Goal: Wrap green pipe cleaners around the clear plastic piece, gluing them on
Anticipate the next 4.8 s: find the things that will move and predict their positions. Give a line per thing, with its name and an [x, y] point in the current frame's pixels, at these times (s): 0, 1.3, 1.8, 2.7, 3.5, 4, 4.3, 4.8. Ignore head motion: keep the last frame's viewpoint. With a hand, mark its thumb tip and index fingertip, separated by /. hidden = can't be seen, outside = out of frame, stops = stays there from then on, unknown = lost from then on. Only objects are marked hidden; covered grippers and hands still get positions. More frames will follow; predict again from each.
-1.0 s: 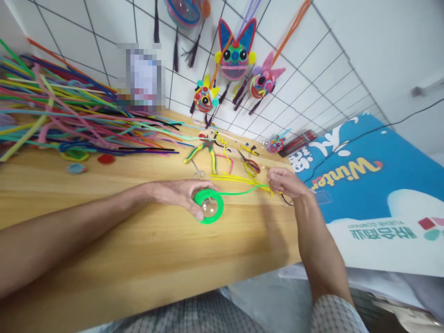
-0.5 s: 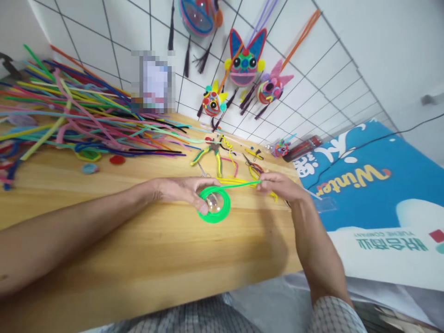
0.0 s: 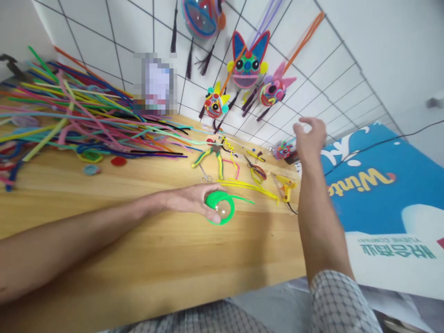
left hand: [219, 224]/[227, 199] [225, 215]/[226, 189] [219, 208]/[224, 189] [221, 212]/[226, 190] [220, 207]/[226, 188] [218, 210]/[226, 189] [221, 206]/[227, 189] [224, 204]/[223, 193]
right hand: [295, 128]/[296, 126] [228, 195]/[234, 195] [226, 197]/[232, 197] stops

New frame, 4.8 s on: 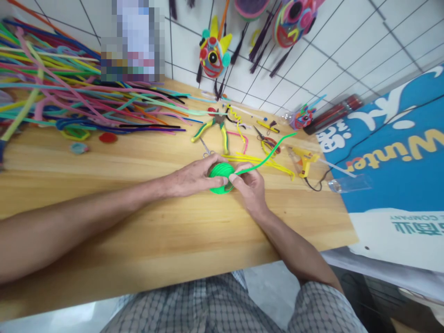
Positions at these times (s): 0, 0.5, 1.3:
right hand: [228, 175]/[236, 176] [244, 166]/[245, 179] [232, 171]/[233, 174]

